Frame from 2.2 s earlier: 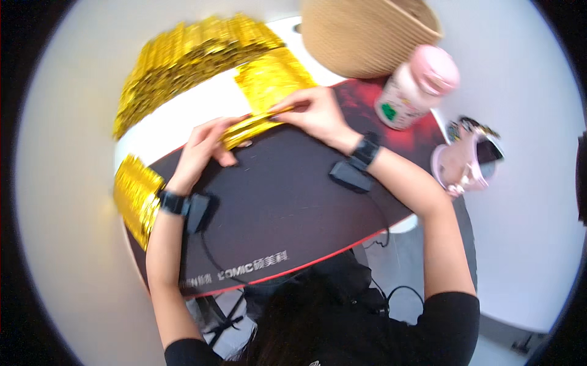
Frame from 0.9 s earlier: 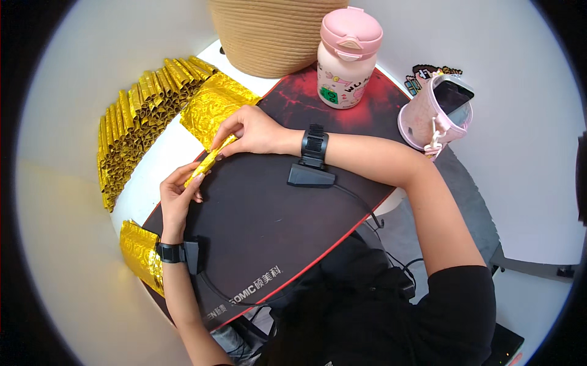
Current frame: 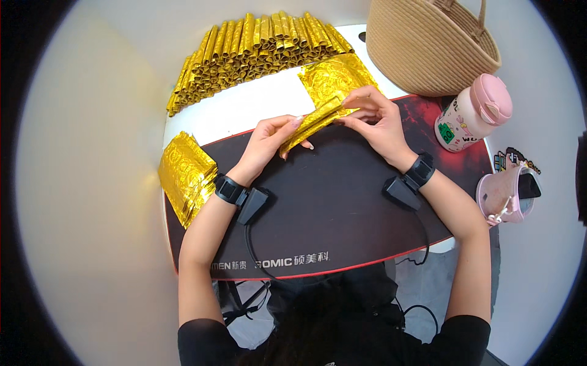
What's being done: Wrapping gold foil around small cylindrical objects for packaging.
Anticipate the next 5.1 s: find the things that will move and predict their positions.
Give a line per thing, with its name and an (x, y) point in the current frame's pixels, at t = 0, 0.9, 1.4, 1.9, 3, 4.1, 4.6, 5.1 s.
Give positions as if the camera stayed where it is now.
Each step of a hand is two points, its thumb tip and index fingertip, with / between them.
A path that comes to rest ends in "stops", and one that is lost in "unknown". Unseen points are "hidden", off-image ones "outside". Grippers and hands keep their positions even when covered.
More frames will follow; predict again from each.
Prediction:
gold foil paper tube: (316, 123) (302, 142) (303, 139) (302, 142) (310, 120) (289, 145) (302, 156) (303, 159)
left hand: (298, 122)/(311, 124) (310, 131)/(324, 121) (312, 133)/(319, 115) (311, 134)/(319, 117) (303, 125)/(303, 121) (293, 114)/(310, 123) (317, 128)/(324, 142) (322, 133)/(325, 147)
right hand: (343, 120)/(345, 100) (339, 124)/(334, 121) (339, 121)/(333, 120) (337, 122)/(333, 121) (347, 107)/(343, 95) (330, 133)/(327, 135) (329, 135)/(323, 120) (332, 130)/(330, 128)

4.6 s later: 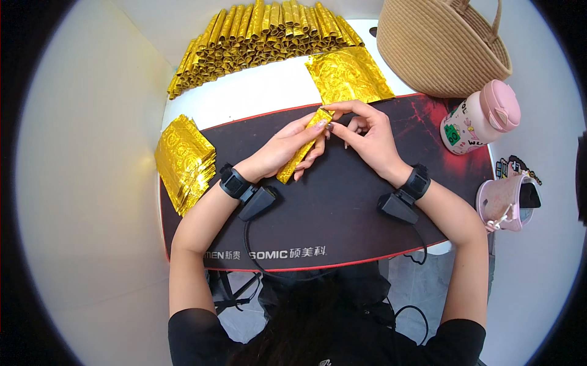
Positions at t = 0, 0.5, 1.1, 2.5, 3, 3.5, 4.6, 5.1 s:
gold foil paper tube: (305, 146) (305, 149) (300, 146) (303, 149) (303, 150) (300, 151) (314, 128) (319, 110)
left hand: (321, 119)/(328, 133) (326, 124)/(329, 139) (320, 122)/(321, 138) (332, 143)/(329, 136) (332, 146)/(328, 136) (332, 147)/(328, 136) (323, 138)/(317, 150) (308, 120)/(317, 119)
right hand: (333, 126)/(328, 111) (337, 121)/(335, 119) (334, 126)/(330, 116) (335, 127)/(338, 116) (334, 130)/(335, 120) (332, 130)/(331, 123) (342, 113)/(339, 112) (354, 101)/(354, 99)

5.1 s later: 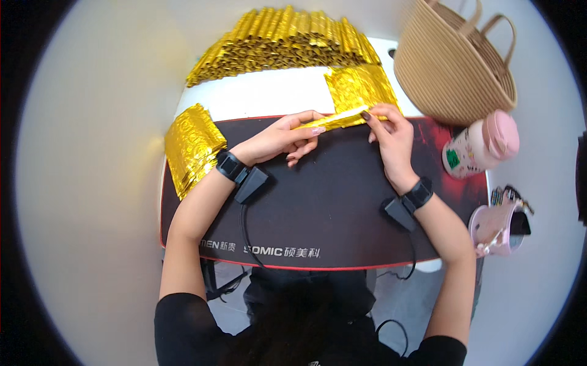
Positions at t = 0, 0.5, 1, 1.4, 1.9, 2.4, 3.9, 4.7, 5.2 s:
gold foil paper tube: (332, 121) (340, 100) (301, 54) (258, 28) (277, 23) (277, 23) hidden hidden hidden
gold foil sheet with tan backing: (361, 90) (361, 90) (361, 90) (361, 90) (361, 90) (361, 90) (356, 83) (336, 103) (340, 122)
left hand: (322, 128)/(329, 128) (302, 97)/(300, 94) (274, 84)/(279, 77) (255, 62)/(252, 50) (270, 46)/(266, 34) (280, 56)/(283, 48) (318, 84)/(324, 82) (284, 90)/(309, 95) (310, 106)/(319, 101)
right hand: (367, 117)/(367, 115) (370, 118)/(372, 115) (376, 112)/(379, 102) (362, 123)/(363, 116) (347, 131)/(346, 125) (342, 135)/(342, 130) (344, 136)/(343, 129) (366, 114)/(354, 125) (372, 114)/(362, 112)

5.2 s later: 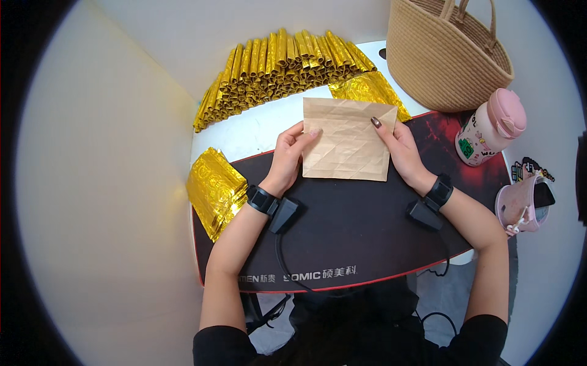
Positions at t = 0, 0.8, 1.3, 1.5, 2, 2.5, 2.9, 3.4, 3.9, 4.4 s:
gold foil sheet with tan backing: (348, 139) (337, 153) (342, 162) (340, 160) (341, 161) (343, 157) (342, 162) (340, 167) (336, 150) (345, 140)
left hand: (315, 130)/(323, 123) (300, 128)/(304, 119) (323, 140)/(322, 128) (320, 135)/(320, 124) (320, 134)/(322, 127) (317, 133)/(322, 134) (319, 132)/(322, 134) (325, 138)/(326, 138) (308, 126)/(310, 124) (317, 133)/(318, 129)
right hand: (377, 123)/(367, 123) (362, 143)/(356, 136) (365, 144)/(356, 132) (365, 143)/(356, 131) (366, 137)/(358, 131) (369, 134)/(363, 127) (366, 139)/(360, 133) (364, 145)/(357, 133) (359, 178)/(345, 155) (362, 144)/(359, 138)

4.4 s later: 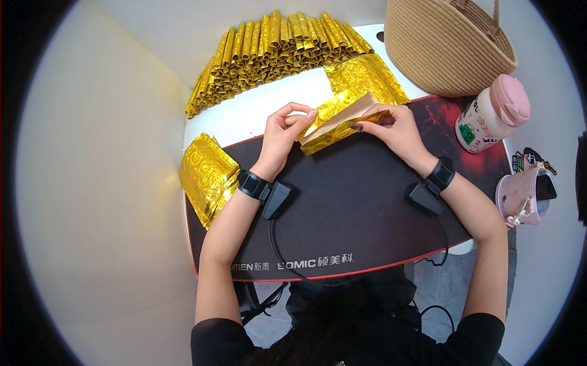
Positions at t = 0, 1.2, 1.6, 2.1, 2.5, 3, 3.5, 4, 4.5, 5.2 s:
gold foil sheet with tan backing: (341, 123) (342, 127) (341, 134) (339, 147) (342, 152) (350, 159) (342, 159) (346, 165) (342, 154) (337, 145)
left hand: (311, 116)/(313, 112) (323, 123)/(320, 104) (328, 136)/(324, 120) (328, 134)/(324, 124) (333, 145)/(338, 116) (327, 126)/(330, 109) (320, 122)/(325, 117) (328, 124)/(329, 123) (324, 120)/(335, 118) (316, 113)/(322, 109)
right hand: (359, 127)/(356, 121) (366, 118)/(364, 96) (365, 120)/(371, 96) (361, 122)/(369, 107) (360, 123)/(364, 110) (362, 122)/(354, 114) (363, 126)/(354, 120) (365, 126)/(355, 115) (351, 152)/(335, 137) (351, 193)/(336, 185)

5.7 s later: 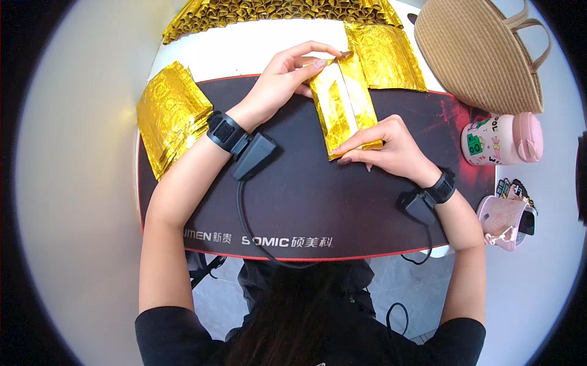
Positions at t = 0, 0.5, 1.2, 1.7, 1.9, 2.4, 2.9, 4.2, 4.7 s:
gold foil sheet with tan backing: (347, 106) (347, 91) (353, 74) (351, 78) (348, 79) (340, 70) (340, 66) (333, 58) (321, 79)
left hand: (327, 64)/(334, 57) (318, 58)/(325, 44) (314, 57)/(309, 35) (311, 53)/(302, 24) (309, 51)/(300, 23) (328, 67)/(283, 23) (342, 104)/(305, 23) (348, 101)/(356, 79) (309, 48)/(278, 30)
right hand: (345, 158)/(337, 151) (352, 126)/(347, 112) (379, 100)/(397, 91) (373, 107)/(382, 88) (369, 111)/(374, 100) (365, 114)/(357, 101) (368, 106)/(359, 97) (362, 105)/(380, 73) (344, 122)/(362, 91)

